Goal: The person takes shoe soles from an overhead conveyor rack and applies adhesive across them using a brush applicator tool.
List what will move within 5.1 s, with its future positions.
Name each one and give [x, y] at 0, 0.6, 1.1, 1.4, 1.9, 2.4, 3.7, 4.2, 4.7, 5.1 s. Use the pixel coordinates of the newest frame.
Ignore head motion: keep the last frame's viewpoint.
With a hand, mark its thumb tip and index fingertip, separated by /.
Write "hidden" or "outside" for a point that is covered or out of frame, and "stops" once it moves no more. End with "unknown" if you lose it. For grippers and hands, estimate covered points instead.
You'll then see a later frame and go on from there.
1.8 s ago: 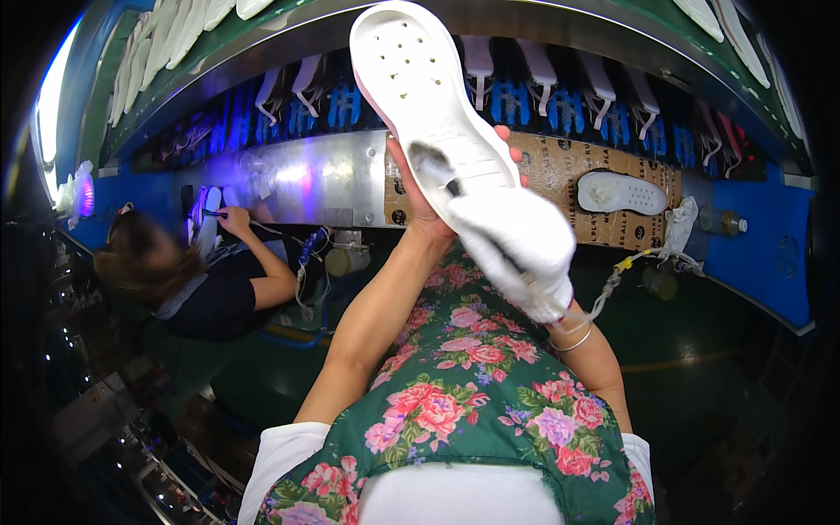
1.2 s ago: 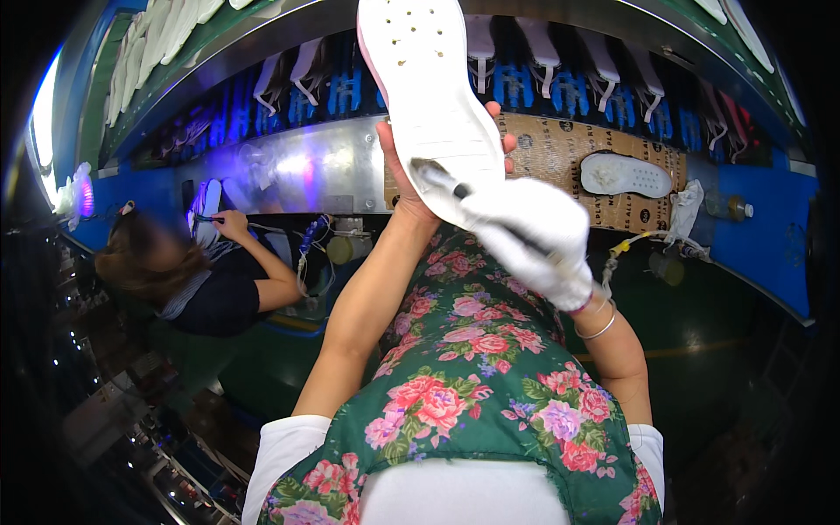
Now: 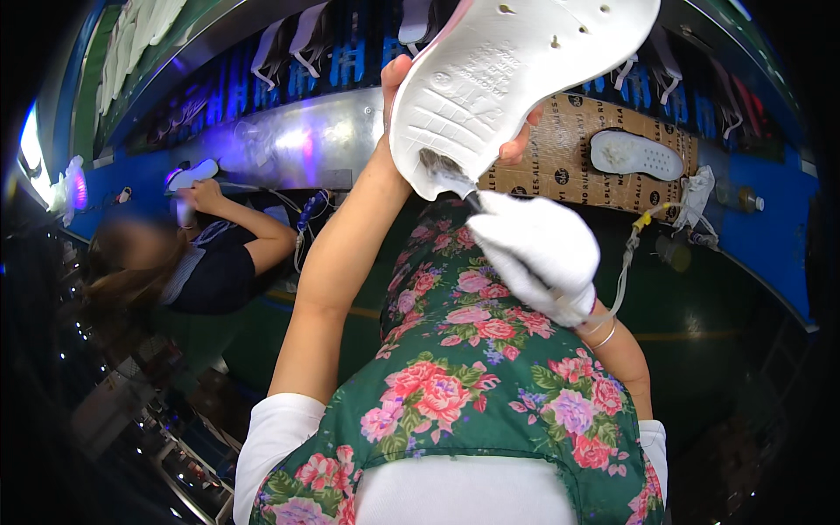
adhesive brush with hose: [478, 207] [471, 238] [472, 202] [486, 210] [602, 66] [552, 101] [679, 203] [601, 188] [568, 150] [508, 191]
white sole with pink trim: [499, 59] [484, 61] [467, 69] [463, 66] [496, 129] [483, 107] outside hidden hidden hidden
white sole with pink trim: hidden hidden hidden hidden hidden hidden outside outside outside [281, 101]
left hand: [362, 55]/[529, 90] [348, 68]/[521, 103] [365, 58]/[528, 68] [374, 62]/[513, 56] [429, 108]/[519, 110] [416, 87]/[499, 82] [348, 10]/outside outside outside [155, 124]/[161, 93]
right hand: [489, 245]/[471, 226] [479, 259]/[473, 240] [481, 224]/[479, 205] [489, 225]/[487, 205] [593, 83]/[593, 65] [533, 139]/[534, 112] [698, 217]/[690, 193] [612, 196]/[612, 180] [578, 157]/[576, 134] [522, 232]/[498, 228]

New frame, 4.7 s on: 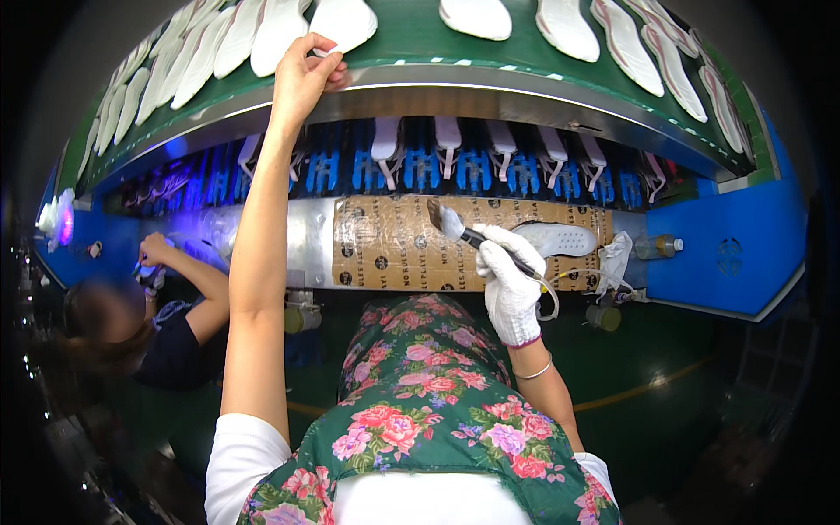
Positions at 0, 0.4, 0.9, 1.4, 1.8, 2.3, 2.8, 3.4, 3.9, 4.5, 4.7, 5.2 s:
adhesive brush with hose: [480, 243] [430, 271] [414, 275] [419, 222] [400, 257] [402, 243] [377, 301] [368, 301] [384, 301] [370, 313] [381, 307] [376, 305]
white sole with pink trim: [341, 22] [268, 200] [397, 288] [395, 262] [395, 266] [385, 255] [351, 233] [328, 214] [328, 210] [358, 200] [376, 211] [402, 243]
left hand: [334, 57]/[331, 51] [167, 188]/[173, 162] [346, 250]/[410, 245] [345, 241]/[414, 222] [342, 249]/[407, 221] [327, 235]/[394, 205] [296, 229]/[389, 212] [277, 217]/[368, 196] [268, 210]/[360, 187] [302, 177]/[392, 177] [325, 176]/[407, 185] [418, 192]/[428, 214]
right hand: [488, 247]/[487, 230] [443, 301]/[423, 295] [417, 294]/[413, 273] [420, 245]/[410, 218] [403, 274]/[396, 256] [409, 269]/[397, 250] [388, 309]/[370, 295] [386, 314]/[369, 307] [389, 316]/[377, 305] [389, 333]/[370, 318] [393, 331]/[379, 319] [391, 329]/[377, 319]

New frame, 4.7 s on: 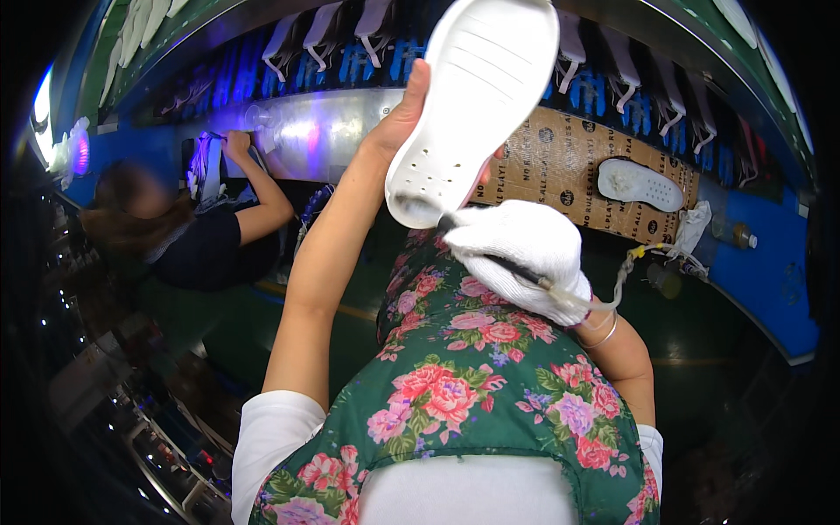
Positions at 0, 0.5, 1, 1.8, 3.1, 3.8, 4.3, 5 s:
adhesive brush with hose: [457, 230] [450, 224] [458, 240] [478, 216] [500, 174] [510, 145] [475, 169] [472, 198]
white sole with pink trim: [472, 108] [503, 155] [480, 161] [473, 136] [458, 143] [478, 143] [469, 117] [444, 95]
left hand: [398, 57]/[505, 83] [523, 93]/[522, 121] [537, 124]/[509, 121] [473, 68]/[501, 105] [393, 156]/[486, 122] [432, 157]/[510, 136] [427, 140]/[515, 124] [392, 112]/[509, 104]
right hand: [466, 260]/[454, 245] [463, 256]/[450, 244] [466, 254]/[454, 241] [483, 227]/[478, 205] [500, 200]/[499, 173] [500, 180]/[507, 150] [483, 185]/[486, 153] [478, 214]/[472, 190]

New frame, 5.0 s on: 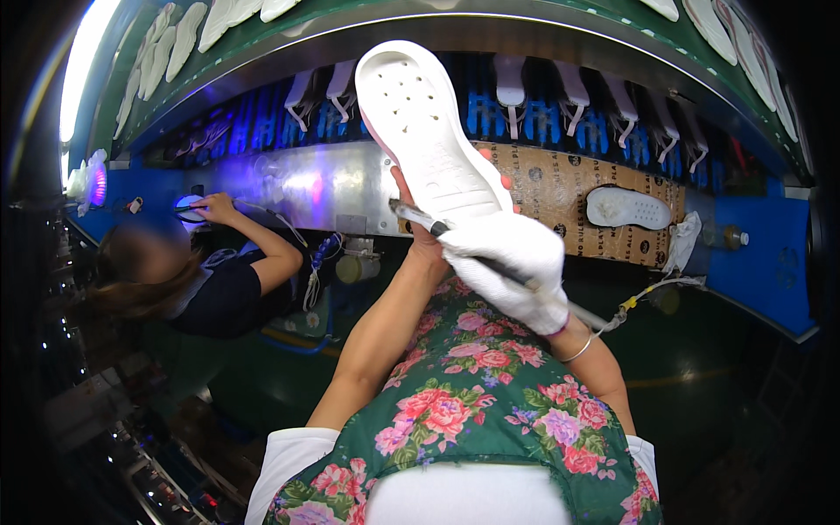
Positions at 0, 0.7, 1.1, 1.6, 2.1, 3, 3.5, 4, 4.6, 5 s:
adhesive brush with hose: [457, 239] [471, 261] [477, 245] [465, 248] [451, 277] [560, 139] [514, 181] [494, 279] [561, 241] [560, 239]
white sole with pink trim: [430, 147] [434, 139] [457, 142] [505, 160] [514, 178] [476, 179] [469, 169] [449, 116] outside outside
left hand: [386, 166]/[489, 150] [363, 160]/[462, 123] [374, 142]/[494, 136] [425, 128]/[519, 148] [451, 140]/[523, 153] [438, 146]/[507, 159] [404, 150]/[483, 148] [366, 115]/[482, 111] outside outside
right hand: [464, 252]/[456, 232] [471, 274]/[463, 262] [473, 270]/[468, 256] [477, 282]/[464, 264] [471, 299]/[452, 285] [554, 149]/[552, 133] [514, 201]/[514, 180] [507, 292]/[503, 273] [570, 242]/[571, 228] [570, 241]/[571, 227]

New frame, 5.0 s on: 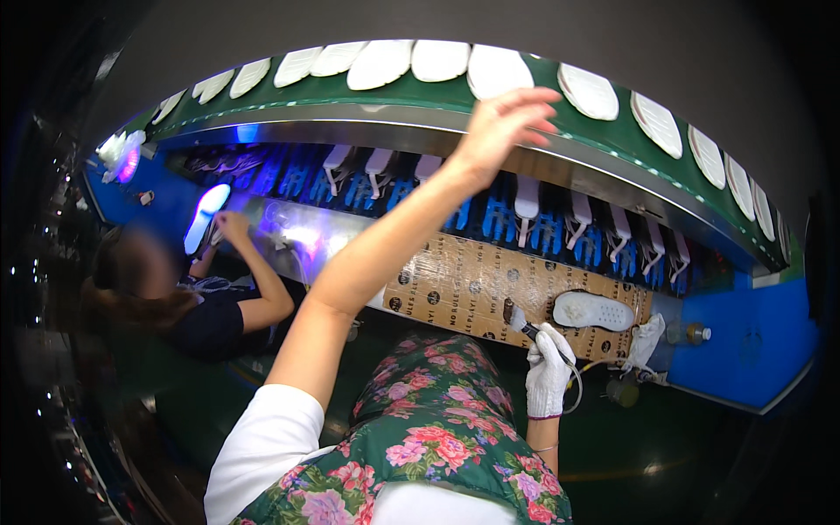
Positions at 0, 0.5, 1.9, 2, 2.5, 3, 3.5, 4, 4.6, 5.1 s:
adhesive brush with hose: [533, 333] [514, 321] [507, 316] [498, 311] [492, 310] [499, 302] [506, 300] [500, 297] [496, 297] [526, 286]
white sole with pink trim: [500, 72] [500, 72] [339, 86] [322, 77] [306, 68] [306, 68] [306, 68] [306, 68] [309, 56] [326, 243]
left hand: [544, 107]/[554, 99] [348, 56]/[340, 41] [376, 60]/[368, 44] [348, 55]/[343, 34] [305, 61]/[280, 35] [266, 41]/[241, 33] [232, 40]/[212, 41] [245, 50]/[250, 49] [338, 89]/[337, 77] [233, 199]/[251, 172]
right hand: [542, 335]/[543, 324] [521, 320]/[523, 311] [518, 317]/[520, 308] [509, 311]/[511, 300] [499, 309]/[500, 299] [505, 301]/[507, 292] [512, 299]/[514, 291] [508, 296]/[509, 287] [505, 295]/[504, 283] [538, 287]/[533, 273]

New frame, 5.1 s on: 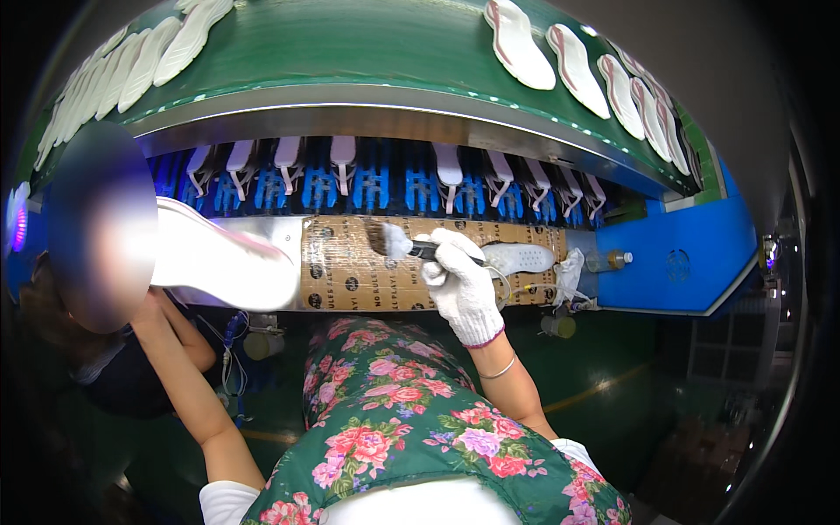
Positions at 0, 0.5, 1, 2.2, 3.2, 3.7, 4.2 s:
adhesive brush with hose: [430, 249] [390, 267] [401, 265] [349, 321] [343, 326] [344, 304] [337, 323]
white sole with pink trim: [210, 257] [365, 315] [367, 295] [325, 273] [289, 234] [307, 224] [336, 227]
left hand: [113, 236]/[125, 200] [310, 275]/[372, 274] [291, 279]/[395, 265] [257, 264]/[335, 235] [225, 236]/[318, 214] [237, 209]/[335, 197] [288, 188]/[367, 197]
right hand: [444, 247]/[435, 234] [396, 276]/[393, 251] [403, 275]/[401, 251] [360, 336]/[338, 324] [356, 346]/[342, 333] [356, 326]/[339, 314] [360, 349]/[340, 337]

